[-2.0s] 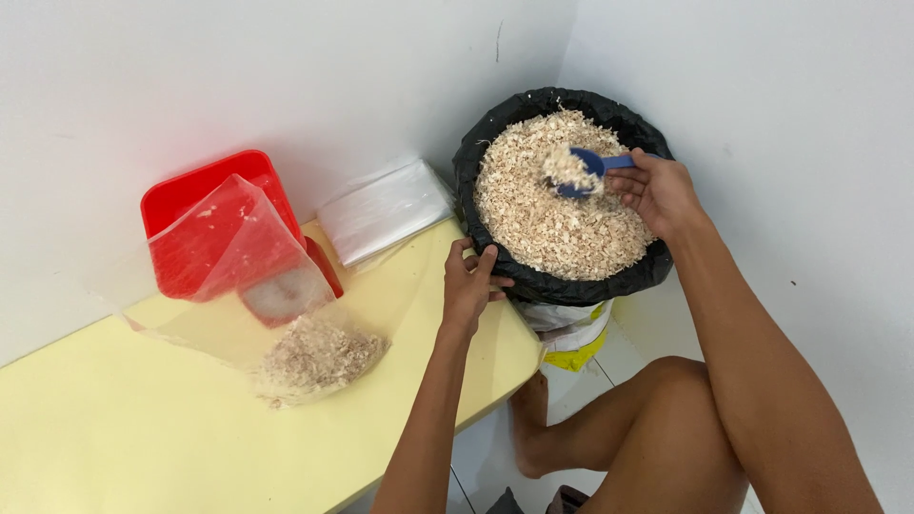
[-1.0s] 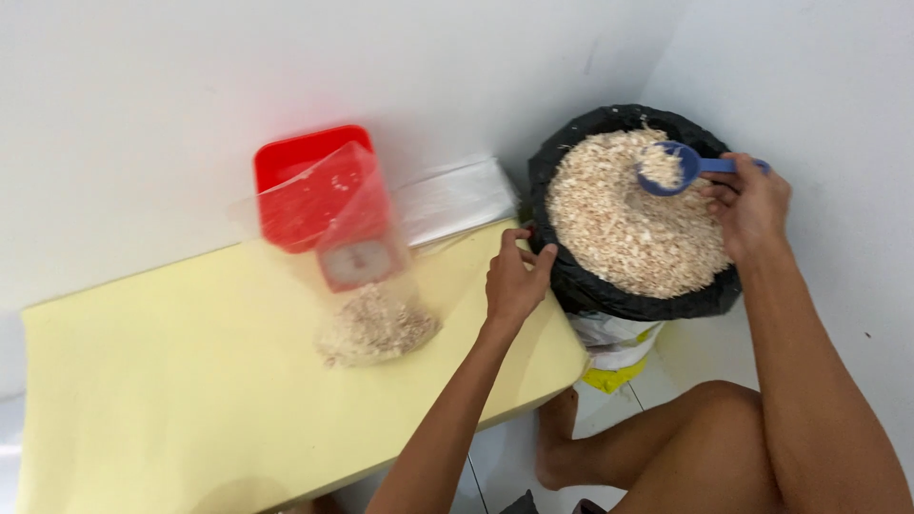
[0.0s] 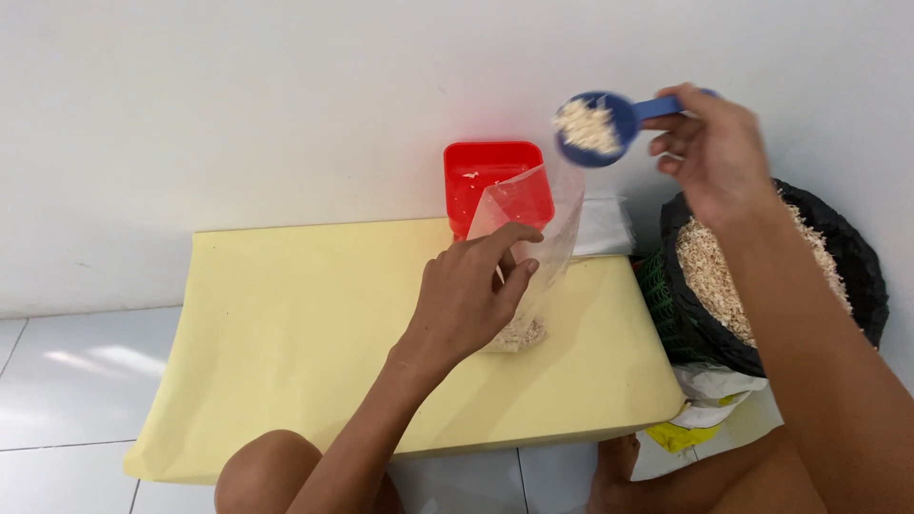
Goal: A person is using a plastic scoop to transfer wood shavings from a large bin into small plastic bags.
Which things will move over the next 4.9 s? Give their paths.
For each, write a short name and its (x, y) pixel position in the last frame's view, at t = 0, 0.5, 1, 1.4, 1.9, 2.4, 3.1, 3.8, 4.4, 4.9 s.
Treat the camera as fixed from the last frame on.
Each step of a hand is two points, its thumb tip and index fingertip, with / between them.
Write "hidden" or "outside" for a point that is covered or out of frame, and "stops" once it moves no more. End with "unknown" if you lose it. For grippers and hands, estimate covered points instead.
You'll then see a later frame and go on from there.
blue plastic scoop: (611, 124) (571, 192) (567, 224) (570, 222) (564, 225) (567, 180) (777, 210) (818, 240) (793, 271) (790, 278)
clear plastic bag with wood shavings: (531, 257) (517, 272) (509, 275) (512, 267) (506, 263) (512, 266) (519, 262) stops
left hand: (526, 269)/(533, 245) (517, 251)/(516, 228) (489, 227)/(491, 215) (476, 226)/(482, 224) (476, 224)/(488, 220) (487, 232)/(502, 223) (657, 300)/(670, 266) (678, 302)/(646, 288) stops
right hand: (687, 90)/(661, 97) (629, 137)/(606, 150) (581, 190)/(570, 200) (583, 195)/(574, 192) (575, 196)/(566, 205) (603, 174)/(582, 174) (832, 202)/(820, 202) (840, 248)/(827, 243) (831, 257)/(810, 262) (836, 262)/(814, 269)

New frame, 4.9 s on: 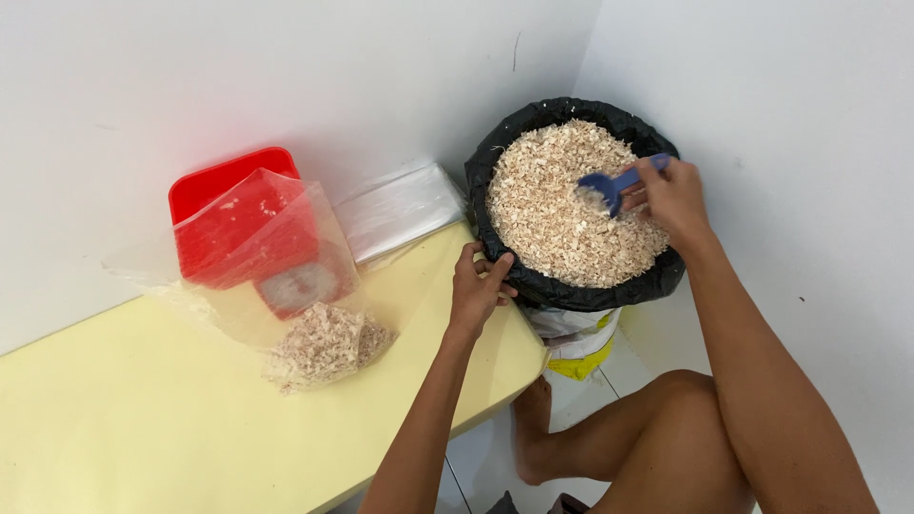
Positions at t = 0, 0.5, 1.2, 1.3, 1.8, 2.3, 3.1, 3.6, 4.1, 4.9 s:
blue plastic scoop: (610, 188) (605, 189) (608, 187) (610, 185) (605, 177) (614, 171) (623, 138) (612, 141) (533, 50) (204, 165)
left hand: (508, 256)/(488, 248) (508, 256)/(487, 249) (510, 259)/(491, 251) (510, 260)/(491, 252) (510, 261)/(492, 253) (508, 261)/(491, 256) (231, 307)/(184, 245) (220, 316)/(219, 291) (232, 324)/(228, 301) (215, 342)/(219, 315)
right hand: (641, 160)/(629, 171) (644, 164)/(631, 174) (646, 165)/(635, 170) (649, 164)/(637, 168) (662, 155)/(647, 160) (671, 150)/(655, 156) (685, 128)/(673, 126) (673, 139)/(661, 136) (609, 30)/(590, 31) (261, 90)/(241, 106)

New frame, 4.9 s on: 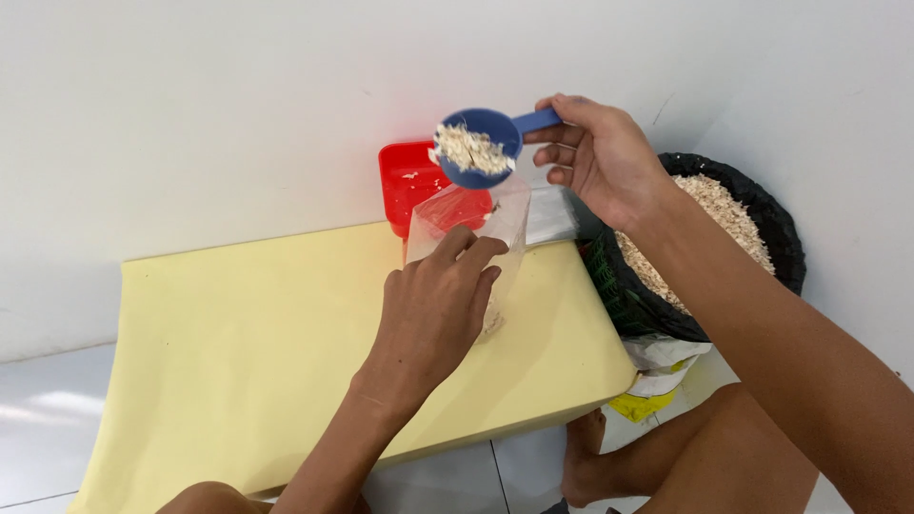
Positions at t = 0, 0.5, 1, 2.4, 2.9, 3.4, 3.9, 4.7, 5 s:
blue plastic scoop: (490, 143) (503, 192) (507, 227) (530, 153) (698, 230) (748, 213) (714, 235) stops
clear plastic bag with wood shavings: (483, 260) (476, 276) (462, 275) (459, 258) stops
left hand: (485, 271)/(493, 252) (467, 270)/(472, 265) (436, 262)/(423, 244) (443, 255)/(426, 239) (593, 296)/(601, 266) (626, 271)/(591, 253) (617, 274)/(594, 252) (612, 277)/(584, 249) (616, 279)/(595, 240)
right hand: (564, 101)/(540, 108) (562, 131)/(541, 146) (524, 211)/(518, 215) (594, 155)/(582, 142) (743, 207)/(733, 211) (774, 210)/(761, 209) (732, 226)/(719, 231) (760, 231)/(747, 234) (767, 231)/(756, 235)

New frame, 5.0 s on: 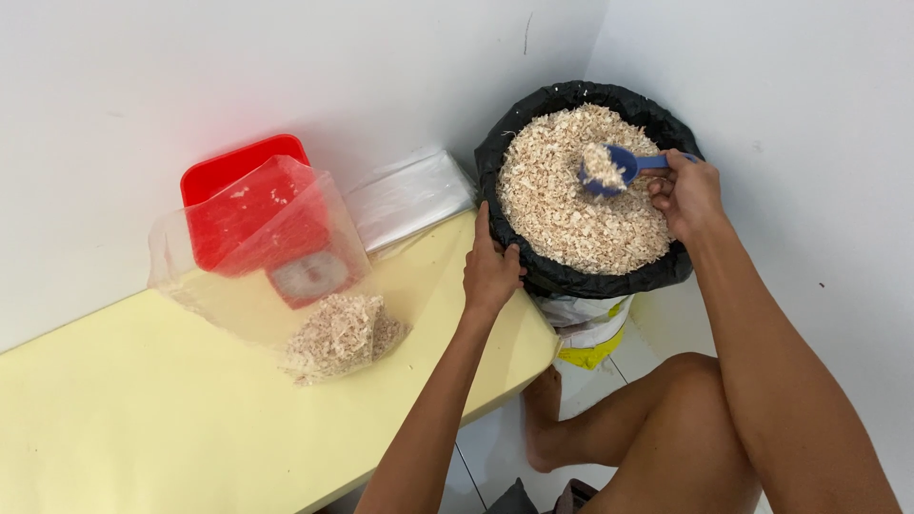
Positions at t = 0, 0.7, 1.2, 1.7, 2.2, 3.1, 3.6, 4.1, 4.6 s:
blue plastic scoop: (617, 167) (637, 139) (510, 63) (229, 152) (234, 224) (199, 240) (580, 148) (609, 181) (609, 181)
clear plastic bag with wood shavings: (293, 281) (293, 281) (293, 281) (293, 281) (299, 296) (285, 310) (283, 297) stops
left hand: (511, 250)/(483, 209) (457, 265)/(449, 226) (183, 333)/(129, 284) (176, 341)/(160, 327) (199, 338)/(182, 311) (177, 334)/(162, 332) (178, 326)/(165, 323) (163, 332)/(81, 289) (202, 366)/(209, 334)
right hand: (676, 148)/(666, 154) (699, 135)/(687, 135) (585, 38)/(565, 36) (264, 69)/(254, 85) (248, 140)/(252, 145) (248, 205)/(228, 205) (596, 166)/(589, 152) (454, 292)/(456, 277) (423, 367)/(428, 367)

